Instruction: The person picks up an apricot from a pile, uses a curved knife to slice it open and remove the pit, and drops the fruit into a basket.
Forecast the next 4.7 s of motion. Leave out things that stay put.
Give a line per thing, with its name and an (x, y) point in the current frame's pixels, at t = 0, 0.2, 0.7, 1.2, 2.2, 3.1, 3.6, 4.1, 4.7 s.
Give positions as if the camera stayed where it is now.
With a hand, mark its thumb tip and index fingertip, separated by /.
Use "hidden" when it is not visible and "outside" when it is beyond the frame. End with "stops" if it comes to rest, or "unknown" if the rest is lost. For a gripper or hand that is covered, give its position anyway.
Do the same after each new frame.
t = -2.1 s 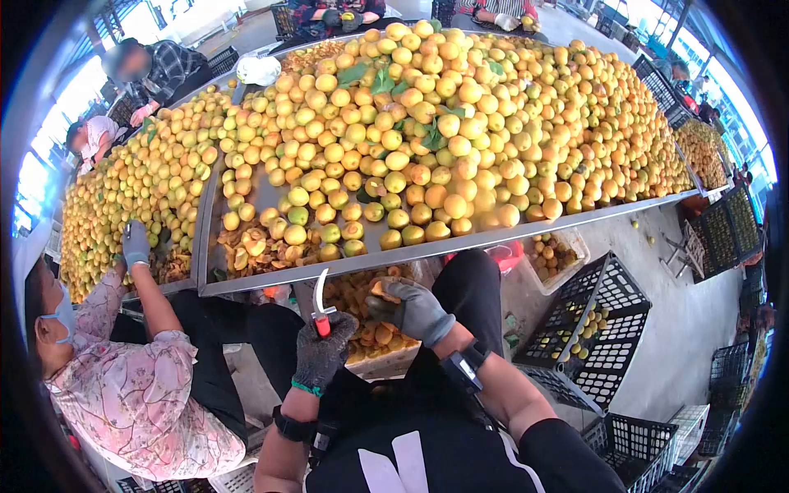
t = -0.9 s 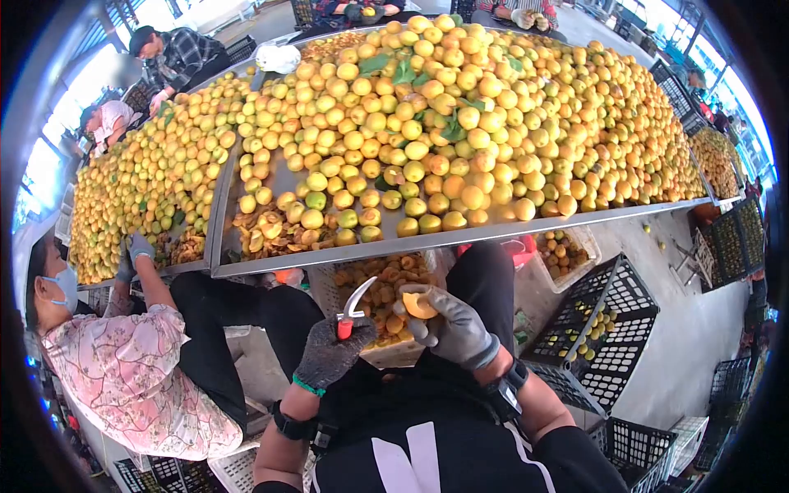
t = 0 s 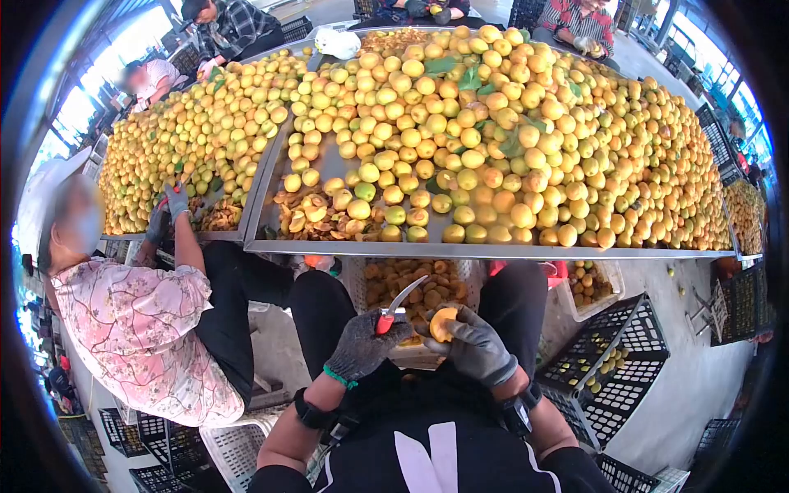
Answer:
curved knife with red handle: (391, 313) (397, 316) (403, 343) (399, 343) (413, 343) (378, 313) (318, 288) (305, 280) (287, 258)
cut apricot half: (444, 324) (437, 313) (440, 321) (432, 328) (432, 324) (421, 319) (372, 258) (339, 232) hidden
left hand: (409, 331)/(401, 321) (412, 335)/(404, 314) (396, 352)/(394, 333) (394, 355)/(388, 342) (410, 355)/(404, 340) (394, 341)/(399, 326) (336, 309)/(344, 299) (324, 294)/(334, 290) (292, 263)/(309, 264)
right hand: (454, 319)/(438, 306) (453, 307)/(442, 295) (439, 330)/(436, 303) (424, 339)/(420, 314) (422, 337)/(424, 299) (423, 328)/(417, 308) (384, 243)/(365, 249) (336, 228)/(331, 226) (400, 281)/(387, 275)

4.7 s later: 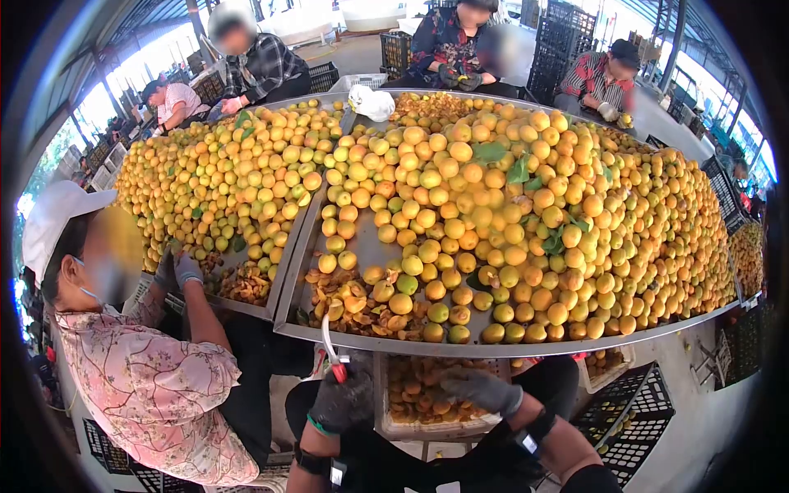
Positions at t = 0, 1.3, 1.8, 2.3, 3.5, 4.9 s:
curved knife with red handle: (335, 361) (323, 304) (335, 302) (348, 303) (354, 299) (307, 305)
left hand: (340, 365)/(360, 369) (353, 316)/(354, 314) (364, 313)/(365, 312) (376, 317)/(374, 317) (380, 310)/(379, 309) (334, 306)/(335, 310)
right hand: (450, 387)/(436, 380) (418, 301)/(393, 283) (436, 309)/(418, 297) (451, 336)/(430, 318) (419, 224)/(407, 200) (352, 255)/(340, 243)

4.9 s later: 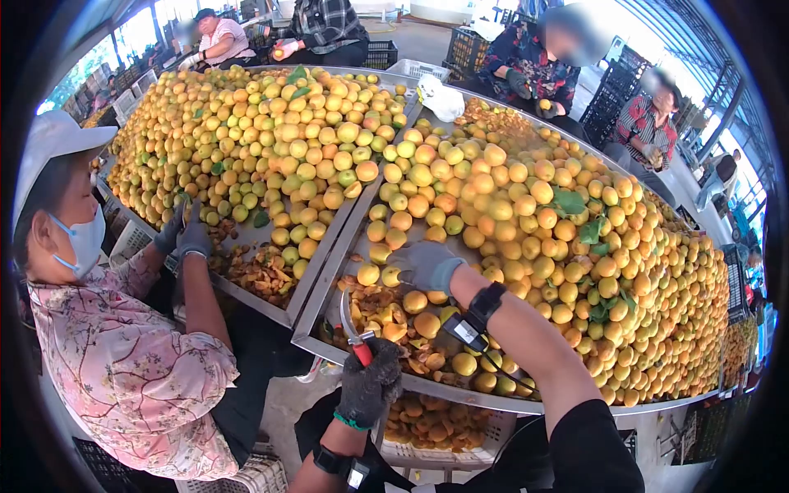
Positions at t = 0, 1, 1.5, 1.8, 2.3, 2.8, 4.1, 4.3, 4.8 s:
curved knife with red handle: (355, 340) (449, 387) (488, 476) (477, 477) (451, 462) (420, 428) hidden hidden (434, 403)
yellow apricot: hidden (526, 406) (535, 473) (527, 470) (493, 451) (457, 422) (457, 406) (455, 413) (505, 433)
left hand: (391, 349)/(389, 352) (462, 414)/(460, 405) outside/(488, 483) (474, 487)/(471, 473) (432, 469)/(434, 458) (397, 437)/(398, 420) (404, 407)/(399, 391) (390, 404)/(386, 392) (456, 432)/(454, 419)
right hand: (404, 277)/(391, 258) (536, 403)/(516, 386) (558, 464)/(534, 456) (537, 477)/(534, 450) (479, 469)/(489, 437) (441, 442)/(456, 406) (439, 429)/(455, 392) (440, 437)/(455, 395) (526, 423)/(491, 419)

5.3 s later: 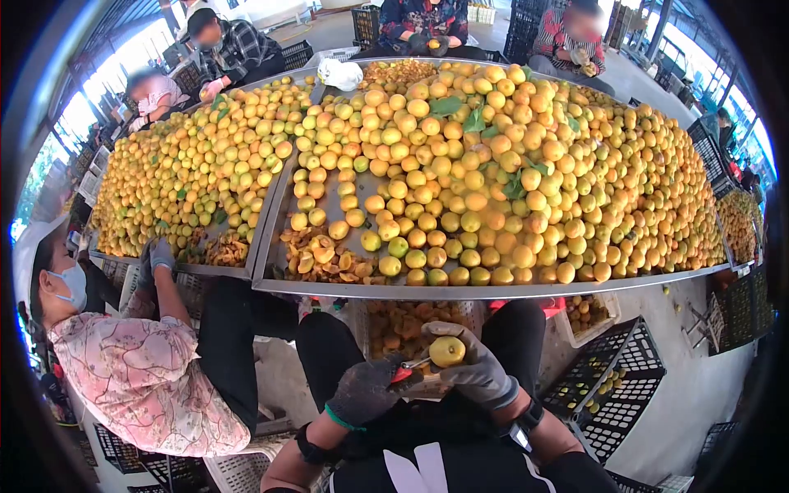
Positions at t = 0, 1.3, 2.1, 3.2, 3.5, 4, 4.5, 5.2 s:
curved knife with red handle: (411, 369) (420, 393) (432, 383) (429, 365) (427, 367) (427, 369) (429, 370) (430, 364)
yellow apricot: (446, 351) (444, 384) (448, 368) (440, 353) (441, 355) (441, 357) (449, 355) (447, 355)
left hand: (412, 381)/(402, 362) (419, 407)/(415, 389) (442, 400)/(438, 388) (411, 374)/(411, 346) (410, 379)/(410, 348) (423, 382)/(416, 355) (421, 382)/(414, 357) (416, 371)/(416, 353)
right hand: (442, 370)/(435, 327) (434, 408)/(436, 367) (458, 368)/(430, 346) (442, 352)/(423, 339) (444, 352)/(425, 339) (449, 353)/(429, 344) (448, 361)/(438, 340) (450, 353)/(442, 343)

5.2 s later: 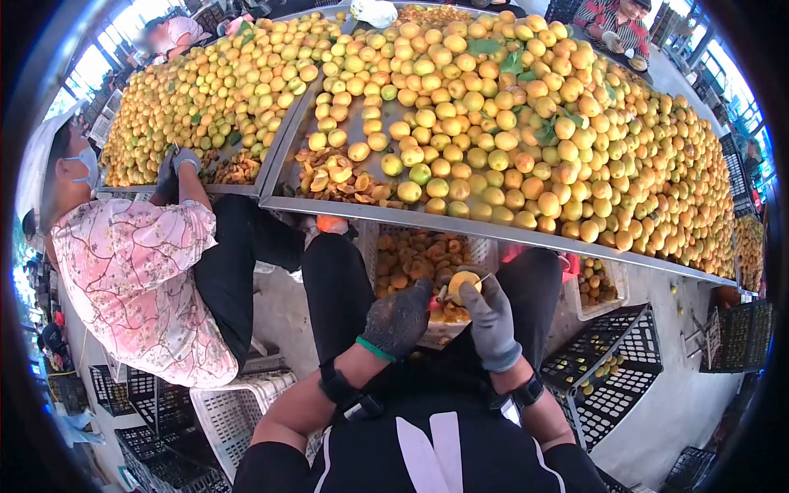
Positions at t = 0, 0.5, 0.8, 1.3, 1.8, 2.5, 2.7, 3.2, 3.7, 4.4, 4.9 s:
curved knife with red handle: (443, 298) (439, 289) (433, 282) (435, 316) (433, 325) (434, 321) (438, 325) (431, 324) (444, 341) (442, 352) (437, 341)
yellow apricot: (465, 287) (461, 280) (489, 275) (489, 309) (489, 311) (487, 304) (489, 311) (501, 316) (500, 328) (493, 330) (478, 330)
left hand: (427, 305)/(429, 285) (428, 296)/(424, 274) (439, 309)/(433, 295) (442, 336)/(432, 318) (438, 340)/(428, 316) (439, 337)/(428, 314) (443, 340)/(432, 316) (437, 337)/(425, 315) (441, 348)/(437, 328) (442, 356)/(443, 336) (443, 353)/(446, 326)
right hand: (469, 284)/(460, 274) (468, 277)/(456, 269) (498, 275)/(480, 262) (515, 293)/(483, 276) (517, 307)/(481, 289) (499, 310)/(481, 286) (480, 328)/(487, 287) (496, 339)/(496, 292) (486, 348)/(489, 301) (469, 363)/(484, 308) (454, 355)/(468, 313)

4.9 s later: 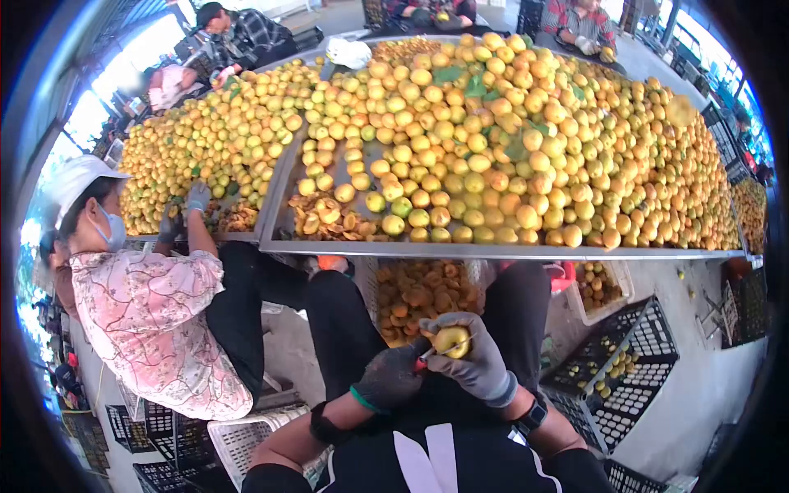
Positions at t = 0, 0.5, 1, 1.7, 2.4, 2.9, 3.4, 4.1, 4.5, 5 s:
curved knife with red handle: (424, 357) (417, 343) hidden hidden hidden hidden (427, 305) (409, 321) (427, 350) (386, 307)
yellow apricot: (451, 341) (442, 333) (439, 345) (441, 339) (447, 352) (443, 355) (459, 338) (463, 329) (456, 343) (451, 351)
left hand: (430, 368)/(431, 343) (425, 351)/(414, 308) (429, 369)/(430, 314) (431, 357)/(443, 314) (438, 367)/(456, 328) (439, 365)/(452, 327) (435, 330)/(436, 323) (424, 335)/(422, 324) (440, 369)/(438, 363) (416, 325)/(412, 309)
right hand: (430, 366)/(441, 326) (427, 337)/(426, 314) (422, 364)/(428, 335) (422, 356)/(439, 327) (434, 364)/(439, 340) (429, 369)/(436, 337) (460, 351)/(451, 319) (458, 329)/(453, 311) (446, 342)/(438, 328) (445, 348)/(440, 332)

